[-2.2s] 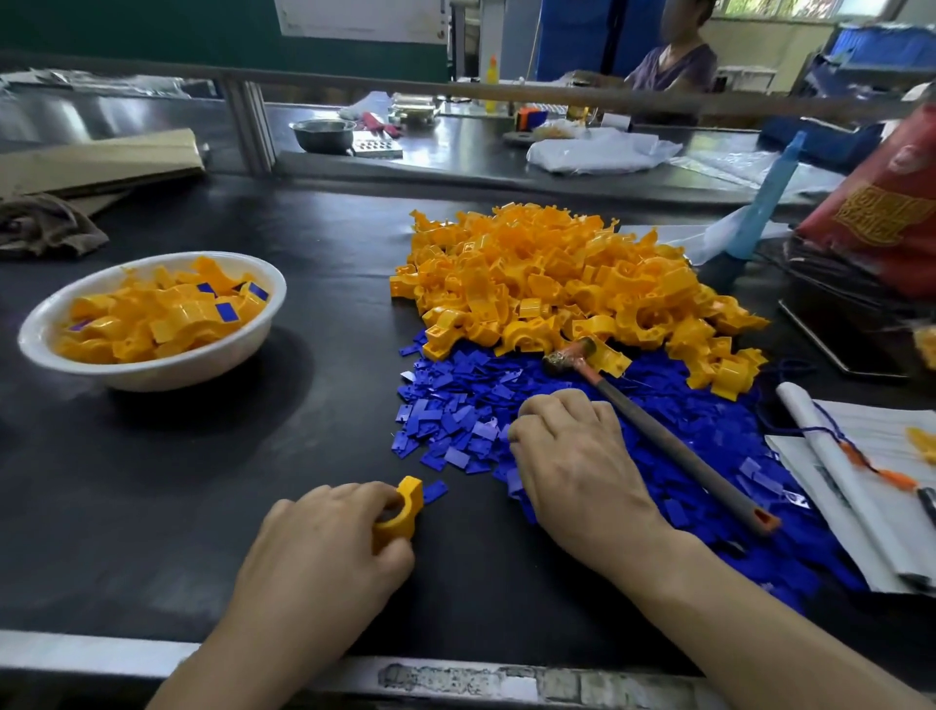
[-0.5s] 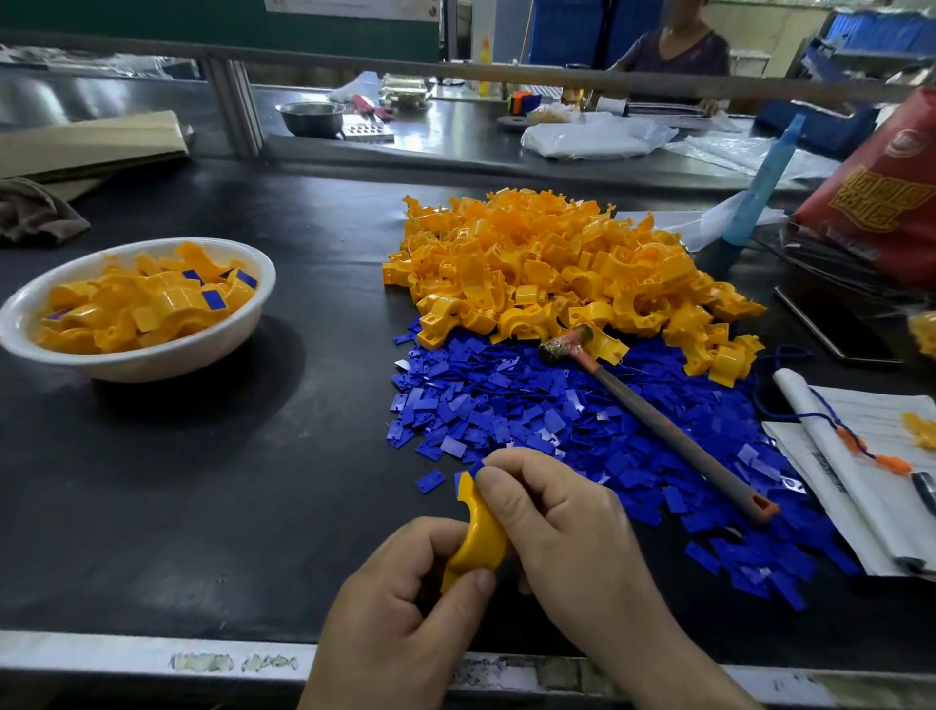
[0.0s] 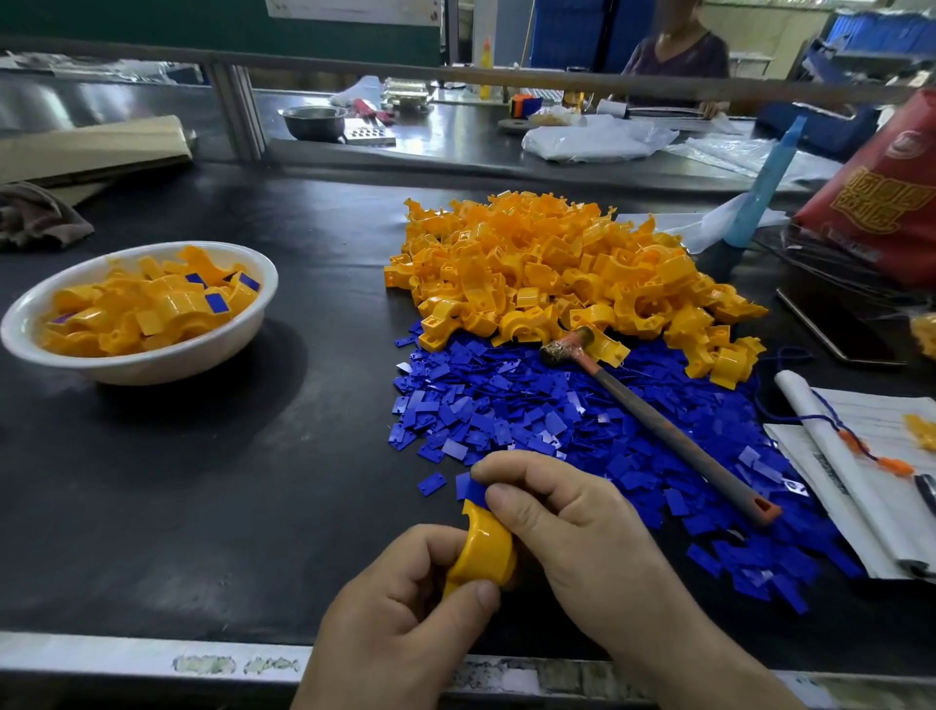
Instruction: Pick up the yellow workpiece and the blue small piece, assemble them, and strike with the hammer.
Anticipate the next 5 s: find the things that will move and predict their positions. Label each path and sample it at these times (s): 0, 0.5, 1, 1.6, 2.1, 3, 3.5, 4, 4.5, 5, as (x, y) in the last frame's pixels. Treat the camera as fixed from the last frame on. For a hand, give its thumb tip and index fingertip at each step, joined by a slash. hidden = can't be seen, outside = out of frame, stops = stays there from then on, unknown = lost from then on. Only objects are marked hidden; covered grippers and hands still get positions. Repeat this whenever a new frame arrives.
small hammer: (665, 432) (665, 432) (665, 432) (665, 432) (665, 432) (653, 423) (652, 417) (509, 524) (474, 534) (462, 518)
yellow plastic clamp: (484, 550) (472, 582) (469, 583) (468, 601) (469, 615) (374, 531) (364, 502) (368, 511) stops
small blue plastic piece: (477, 492) (468, 527) (471, 539) (470, 552) (470, 560) (388, 501) (353, 476) (381, 486) (374, 482) (381, 485)
left hand: (504, 611)/(501, 552) (475, 514)/(452, 519) (454, 538)/(456, 518) (471, 564)/(453, 529) (470, 583)/(460, 534) (363, 482)/(333, 461) (411, 499)/(347, 490) (397, 529)/(371, 481) (393, 531)/(366, 506) (396, 525)/(366, 503)
right hand: (485, 491)/(467, 472) (463, 524)/(465, 499) (488, 523)/(474, 520) (473, 541)/(458, 524) (470, 551)/(455, 536) (643, 439)/(651, 398) (665, 431)/(643, 414) (520, 548)/(508, 476) (499, 543)/(480, 460) (499, 548)/(481, 469)

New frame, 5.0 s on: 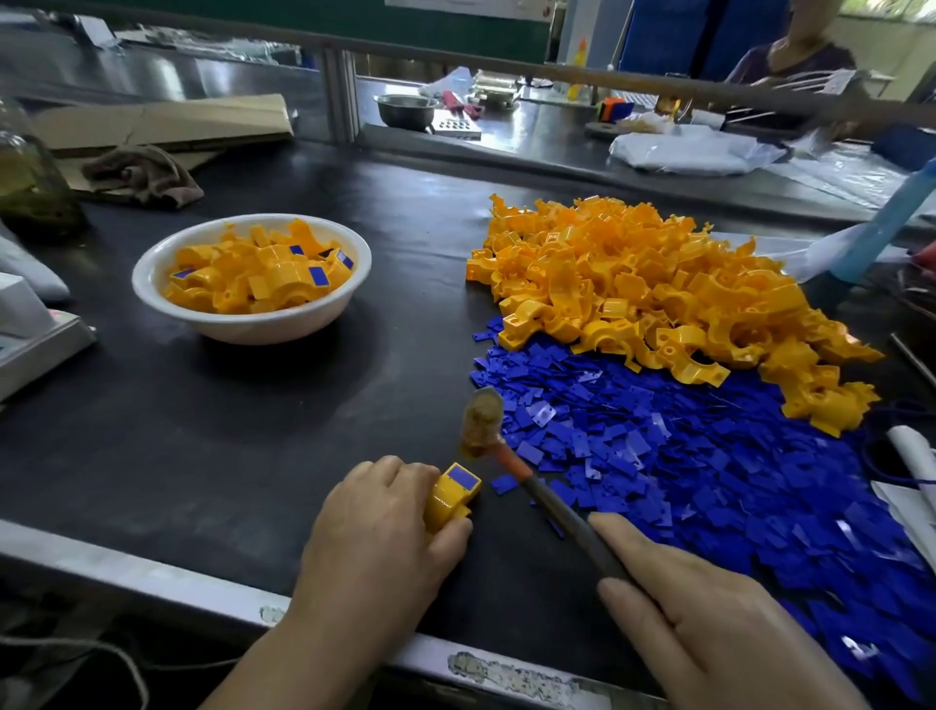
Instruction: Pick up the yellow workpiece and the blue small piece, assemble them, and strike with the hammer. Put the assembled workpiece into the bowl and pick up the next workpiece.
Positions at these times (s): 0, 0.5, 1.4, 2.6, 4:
small hammer: (578, 530) (709, 488) hidden hidden (807, 490)
yellow plastic clamp: (449, 498) (452, 499) (262, 232) stops
small blue plastic piece: (462, 477) (461, 477) (244, 232) stops
yellow plastic clamp: hidden hidden hidden (619, 360) (571, 543)
left hand: (470, 519)/(442, 492) (467, 531)/(458, 479) (442, 378)/(449, 373) (465, 415)/(467, 411) (551, 591)/(558, 532)
right hand: (600, 566)/(590, 482) (703, 533)/(689, 463) (639, 378)/(652, 334) (595, 371)/(605, 344) (592, 516)/(583, 476)

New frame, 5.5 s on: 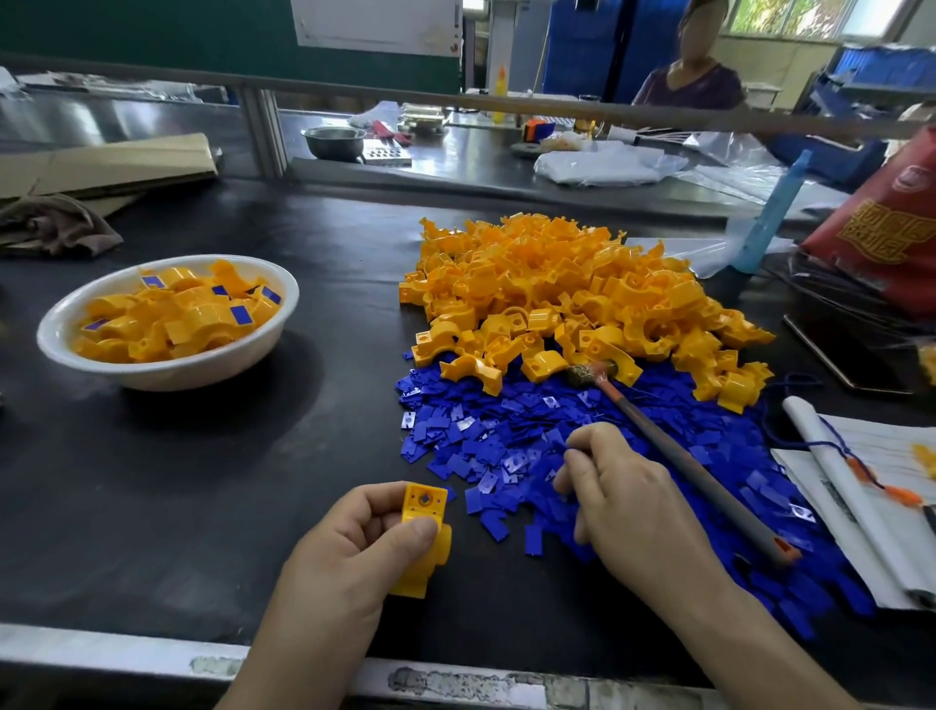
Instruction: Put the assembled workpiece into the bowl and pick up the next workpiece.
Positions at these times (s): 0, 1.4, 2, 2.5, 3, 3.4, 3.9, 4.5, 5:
small hammer: (684, 463) (684, 463) (684, 463) (655, 441) (664, 445) (581, 465) (515, 509) (486, 522) (657, 431)
yellow plastic clamp: (421, 542) (486, 581) (486, 600) (393, 549) (394, 512) (399, 498) (401, 497) (401, 498) (343, 433)
small blue plastic piece: hidden (494, 532) (491, 547) (412, 525) (420, 490) (418, 482) (417, 482) (416, 484) (365, 411)
left hand: (434, 531)/(430, 493) (481, 543)/(495, 512) (484, 555)/(490, 527) (394, 503)/(411, 495) (416, 536)/(383, 487) (410, 525)/(381, 506) (408, 522)/(374, 507) (411, 526)/(376, 507) (362, 445)/(341, 430)
right hand: (569, 447)/(559, 457) (490, 540)/(486, 503) (492, 551)/(481, 530) (630, 490)/(642, 441) (673, 466)/(671, 432) (591, 514)/(580, 474) (532, 620)/(500, 523) (528, 562)/(517, 491) (675, 487)/(663, 430)

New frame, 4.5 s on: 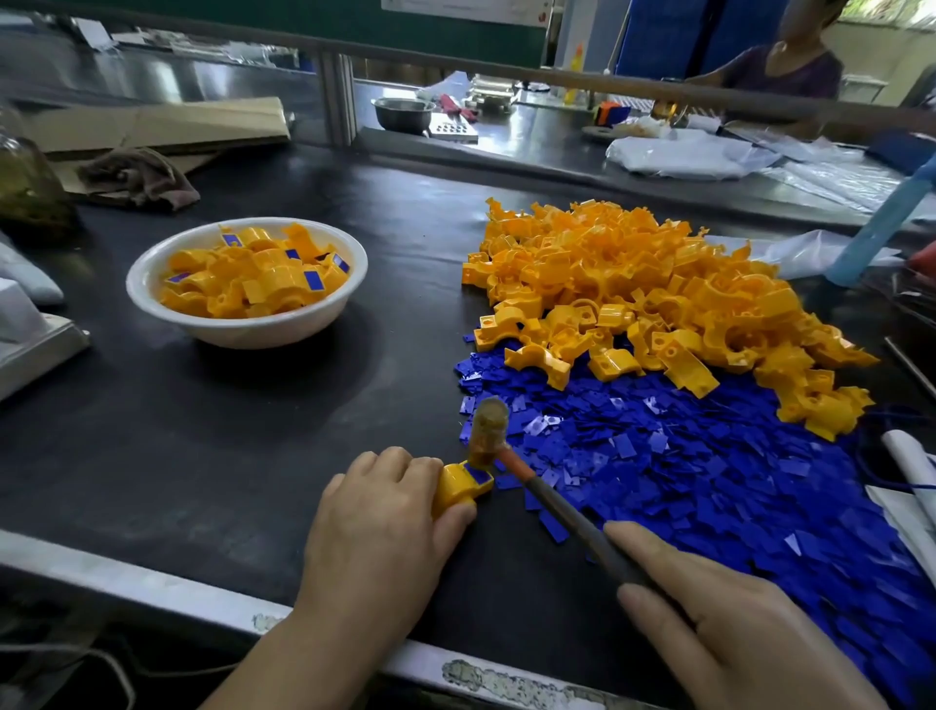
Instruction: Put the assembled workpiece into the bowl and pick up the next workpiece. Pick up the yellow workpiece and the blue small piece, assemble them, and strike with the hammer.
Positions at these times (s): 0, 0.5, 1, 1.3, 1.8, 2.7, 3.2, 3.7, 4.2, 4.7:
small hammer: (585, 533) (753, 451) (740, 439) hidden hidden (782, 486) stops
yellow plastic clamp: (461, 485) (412, 412) hidden hidden hidden hidden hidden hidden hidden hidden
small blue plastic piece: (477, 473) (436, 392) hidden hidden hidden hidden hidden hidden hidden hidden
yellow plastic clamp: hidden hidden hidden hidden (585, 360) (494, 511) (472, 509) (474, 524) (527, 521) (554, 588)
small blue plastic piece: hidden hidden hidden hidden hidden hidden hidden hidden (617, 481) (566, 529)
left hand: (469, 515)/(434, 491) (433, 427)/(408, 409) (308, 237)/(257, 218) (464, 427)/(437, 380) (503, 470)/(492, 394) (520, 579)/(512, 501) (492, 575)/(494, 487) (476, 532)/(487, 499) (545, 542)/(536, 490) (572, 560)/(568, 522)
right hand: (607, 577)/(606, 501) (757, 514)/(750, 451) (756, 517)/(763, 452) (567, 358)/(580, 304) (601, 351)/(596, 334) (576, 503)/(597, 424) (601, 458)/(593, 448) (633, 451)/(633, 450) (619, 498)/(609, 489) (569, 538)/(571, 522)

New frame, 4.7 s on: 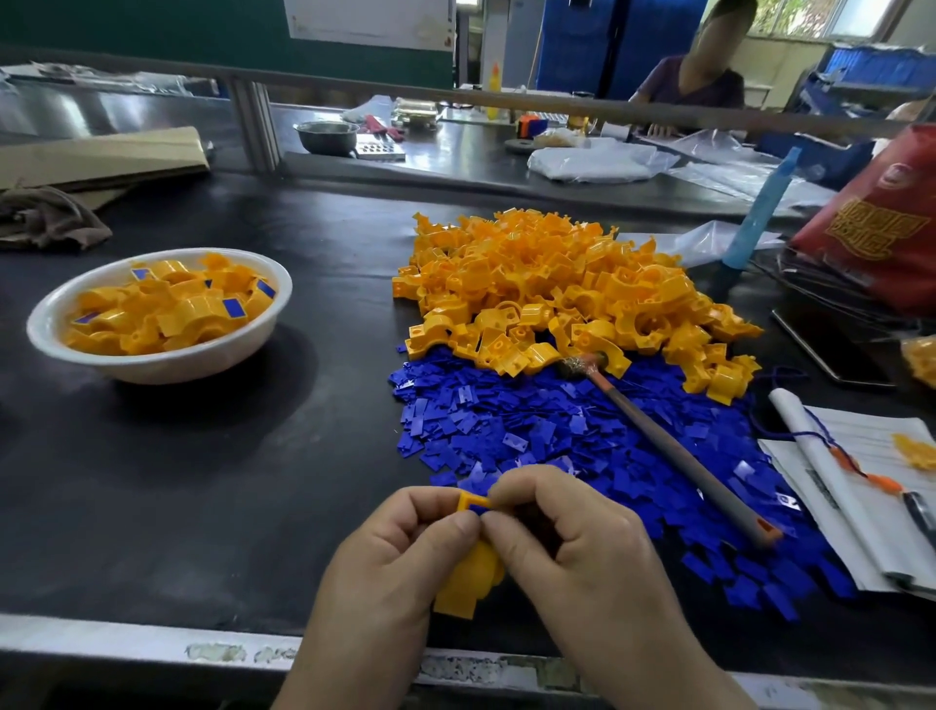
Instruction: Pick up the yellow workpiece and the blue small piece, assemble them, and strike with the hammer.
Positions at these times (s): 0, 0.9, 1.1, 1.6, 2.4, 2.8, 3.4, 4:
small hammer: (673, 448) (673, 448) (673, 448) (656, 434) (487, 524) (477, 521) (469, 524) (646, 395)
yellow plastic clamp: (469, 564) (461, 591) (388, 540) (351, 512) (364, 495) (364, 492) (365, 495) (242, 336)
small blue plastic piece: (478, 508) (468, 533) (407, 512) (374, 493) (379, 478) (379, 478) (376, 477) (261, 315)
left hand: (482, 535)/(484, 503) (459, 542)/(470, 535) (397, 494)/(399, 494) (378, 526)/(342, 463) (385, 518)/(346, 493) (385, 510)/(350, 492) (385, 513)/(346, 496) (265, 353)/(222, 332)
right hand: (479, 516)/(481, 501) (466, 536)/(456, 521) (553, 488)/(550, 448) (677, 461)/(673, 439) (527, 559)/(509, 490) (514, 565)/(494, 481) (494, 610)/(469, 524) (675, 452)/(662, 399)

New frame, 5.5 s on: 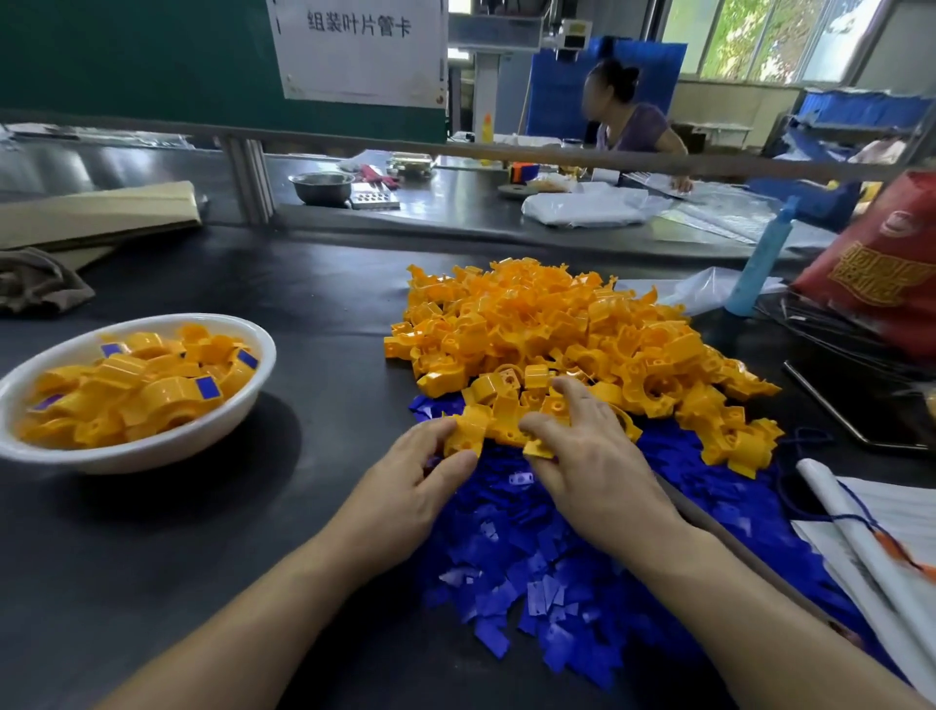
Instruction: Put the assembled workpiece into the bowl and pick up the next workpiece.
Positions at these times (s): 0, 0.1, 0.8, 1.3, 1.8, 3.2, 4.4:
yellow plastic clamp: (544, 436) (558, 438) (528, 602) (435, 705) (393, 695) (405, 709) outside
left hand: (472, 450)/(466, 414) (463, 455)/(472, 425) (500, 634)/(503, 596) (414, 702)/(430, 670) outside/(403, 645) (446, 708)/(410, 621) (424, 693)/(434, 644)
right hand: (526, 453)/(512, 414) (538, 459)/(525, 426) (557, 573)/(489, 587) outside/(466, 701) (488, 571)/(515, 479) (532, 575)/(532, 589) (432, 681)/(415, 647)

